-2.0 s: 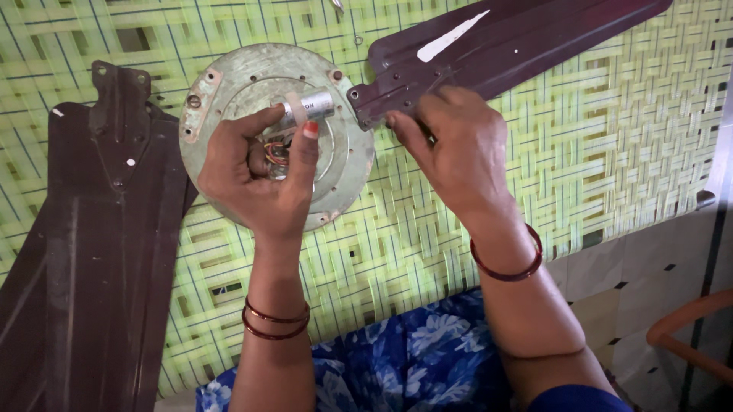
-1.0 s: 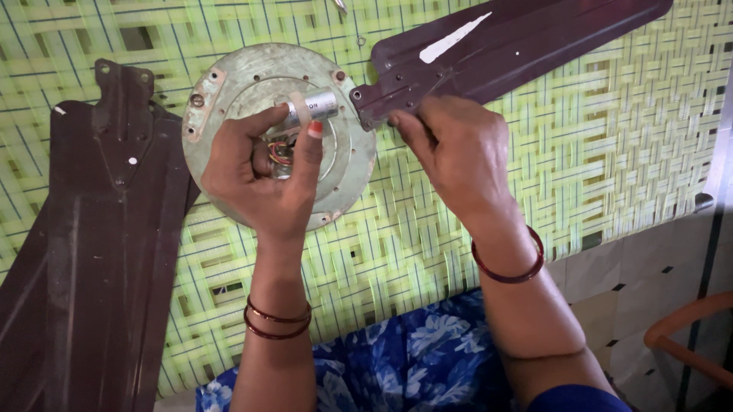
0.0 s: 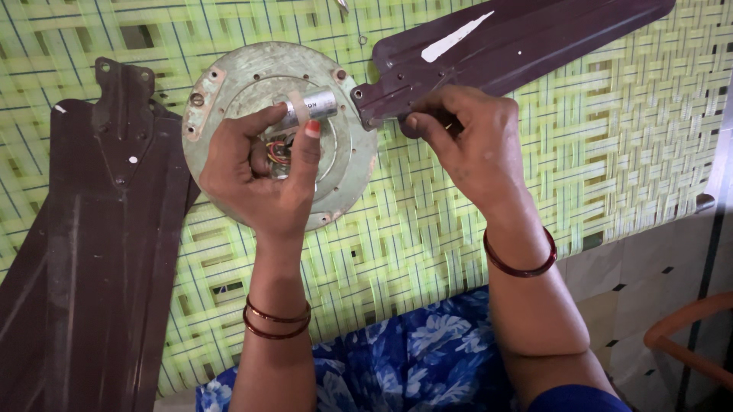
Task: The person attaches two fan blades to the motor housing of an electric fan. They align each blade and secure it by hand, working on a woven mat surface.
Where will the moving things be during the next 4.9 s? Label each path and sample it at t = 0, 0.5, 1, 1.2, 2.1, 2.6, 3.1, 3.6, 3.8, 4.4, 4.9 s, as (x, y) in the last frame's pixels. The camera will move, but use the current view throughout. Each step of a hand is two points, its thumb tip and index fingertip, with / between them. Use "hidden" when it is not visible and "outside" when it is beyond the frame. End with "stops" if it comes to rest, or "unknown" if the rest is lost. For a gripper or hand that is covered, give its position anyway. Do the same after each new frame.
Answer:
right hand: (409, 117)/(417, 110) (422, 120)/(405, 101) (424, 119)/(422, 105) (419, 113)/(423, 101) (410, 98)/(419, 105) (412, 119)/(412, 108) (405, 119)/(416, 114) (400, 110)/(431, 123) (396, 107)/(427, 130) (414, 108)/(418, 100) (400, 115)/(405, 103)

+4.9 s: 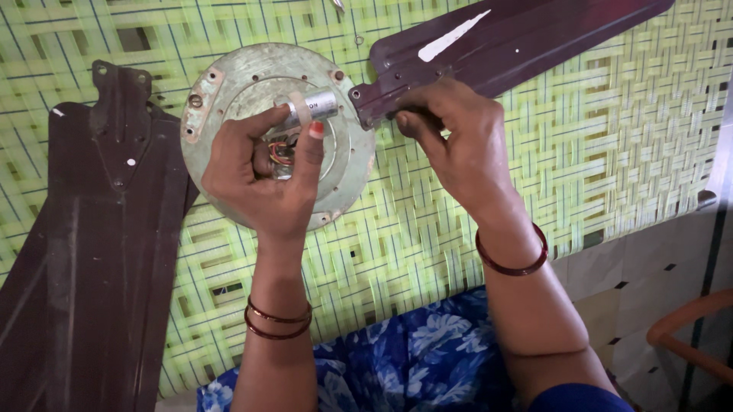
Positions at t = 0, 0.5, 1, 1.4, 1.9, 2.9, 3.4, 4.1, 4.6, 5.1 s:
left hand: (319, 125)/(282, 114) (322, 125)/(283, 114) (324, 126)/(287, 115) (323, 126)/(286, 114) (322, 127)/(286, 118) (179, 207)/(245, 146) (196, 189)/(257, 151) (196, 189)/(259, 154) (195, 186)/(256, 154) (199, 183)/(261, 149)
right hand: (397, 114)/(401, 103) (394, 117)/(410, 112) (382, 117)/(409, 121) (393, 103)/(405, 109) (415, 109)/(420, 92) (397, 122)/(402, 113) (389, 121)/(403, 119) (385, 113)/(410, 115) (402, 114)/(407, 105) (399, 116)/(403, 107)

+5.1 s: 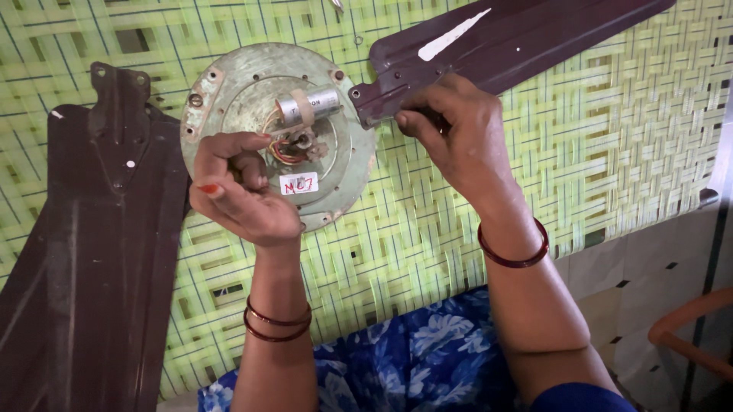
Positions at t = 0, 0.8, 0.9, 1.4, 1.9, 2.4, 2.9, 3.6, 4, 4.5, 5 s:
small black-handled screwdriver: (401, 116) (406, 108) (405, 109) (409, 108) (410, 110) (407, 112) (407, 101) (414, 104) (408, 118) stops
left hand: (201, 184)/(263, 150) (202, 185)/(268, 149) (201, 185)/(267, 149) (204, 183)/(267, 151) (208, 181)/(270, 149) (208, 180)/(270, 148) (205, 187)/(268, 148) (208, 180)/(270, 148) (209, 180)/(269, 148) (209, 184)/(271, 148) (218, 172)/(268, 148)
right hand: (401, 116)/(405, 107) (392, 109)/(385, 97) (392, 112)/(377, 95) (402, 107)/(387, 105) (402, 112)/(397, 108) (401, 112)/(392, 106) (418, 91)/(414, 78) (408, 107)/(410, 101) (403, 116)/(394, 114) (409, 123)/(397, 117) (396, 120)/(388, 114)

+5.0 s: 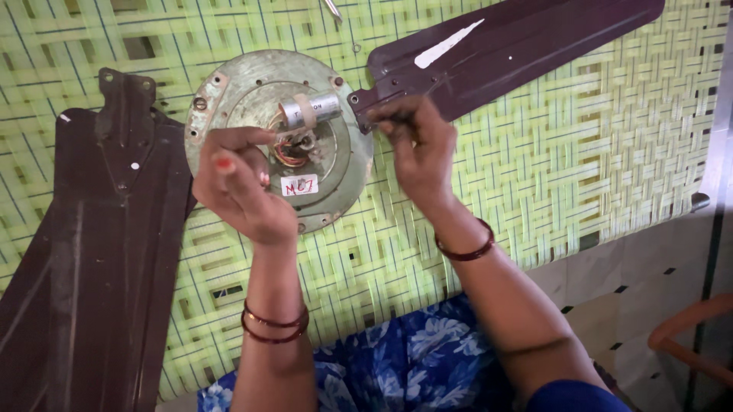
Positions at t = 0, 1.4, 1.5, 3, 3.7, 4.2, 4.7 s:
round grey-green fan motor housing: (279, 142) (324, 136) (329, 129) (327, 137) stops
maroon fan blade with white streak: (504, 55) (422, 19) (420, 17) stops
maroon fan blade with white dot: (117, 255) (117, 255) (117, 255) (119, 245) (123, 197) (229, 147) (337, 66)
small black-handled screwdriver: (401, 120) (427, 108) (432, 105) (417, 107) (452, 102) (349, 164) (440, 105)
left hand: (220, 165)/(268, 145) (259, 151)/(247, 176) (265, 146)/(256, 172) (129, 161)/(54, 170) (103, 73)/(99, 95) (150, 38)/(113, 25) (336, 70)/outside
right hand: (391, 120)/(384, 115) (403, 107)/(408, 81) (410, 99)/(413, 78) (405, 99)/(401, 88) (430, 80)/(423, 72) (319, 180)/(308, 136) (415, 94)/(407, 103)

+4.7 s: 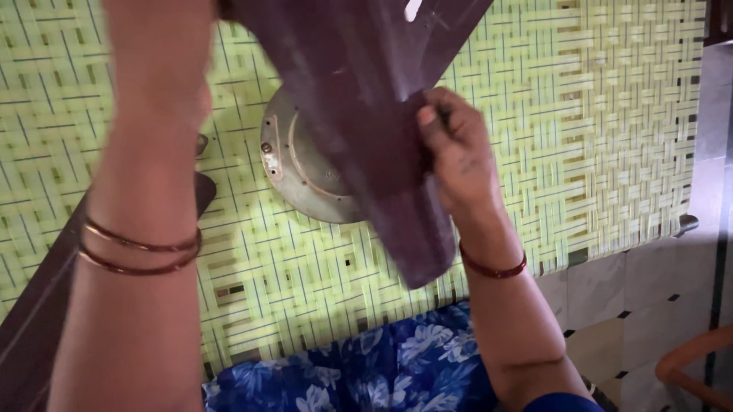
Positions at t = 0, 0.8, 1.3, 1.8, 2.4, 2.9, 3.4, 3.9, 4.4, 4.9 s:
round grey-green fan motor housing: (332, 147) (338, 146) (281, 130) (243, 139) (225, 153) (247, 153) (240, 146) (247, 133) (253, 131) (257, 127)
maroon fan blade with white streak: (449, 25) (388, 40) (280, 10) (222, 24) (214, 34) (240, 39) (231, 30) (264, 9) outside outside
maroon fan blade with white dot: (349, 80) (448, 84) (435, 67) (401, 111) (429, 124) (444, 147) (470, 166) (474, 167) (477, 170) (480, 182)
small black-handled screwdriver: (442, 118) (507, 100) (504, 101) (477, 105) hidden hidden (363, 154) (364, 162) (363, 162) (367, 172)
left hand: (348, 82)/outside (367, 147)/(325, 100) (298, 116)/(232, 93) (266, 105)/(186, 82) (269, 172)/(228, 155) (286, 139)/(186, 103) (279, 126)/(215, 105) (282, 121)/(223, 93) (293, 137)/(211, 88) (297, 141)/(235, 122)
right hand: (419, 107)/(412, 116) (489, 88)/(484, 107) (485, 83)/(481, 114) (452, 90)/(467, 114) (482, 59)/(477, 50) (315, 118)/(309, 92) (342, 174)/(347, 121) (350, 170)/(348, 136) (347, 179)/(353, 143) (345, 184)/(354, 148)

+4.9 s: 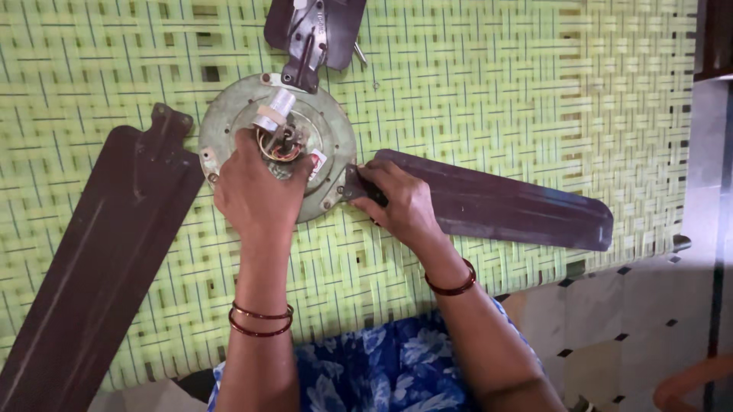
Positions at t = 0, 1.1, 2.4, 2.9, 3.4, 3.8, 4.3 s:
small black-handled screwdriver: (373, 191) (373, 192) (373, 186) (393, 175) (379, 175) (376, 178) (372, 180)
small metal screw: hidden hidden (346, 169) (365, 169) (353, 169) (350, 169) hidden
left hand: (312, 162)/(258, 145) (285, 171)/(255, 138) (323, 140)/(354, 145) (346, 179)/(331, 172) (337, 184)/(326, 169) (347, 181)/(327, 171) (345, 182)/(328, 171)
right hand: (353, 202)/(362, 170) (348, 209)/(364, 172) (351, 180)/(358, 171) (371, 171)/(372, 163) (361, 170)/(361, 160) stops

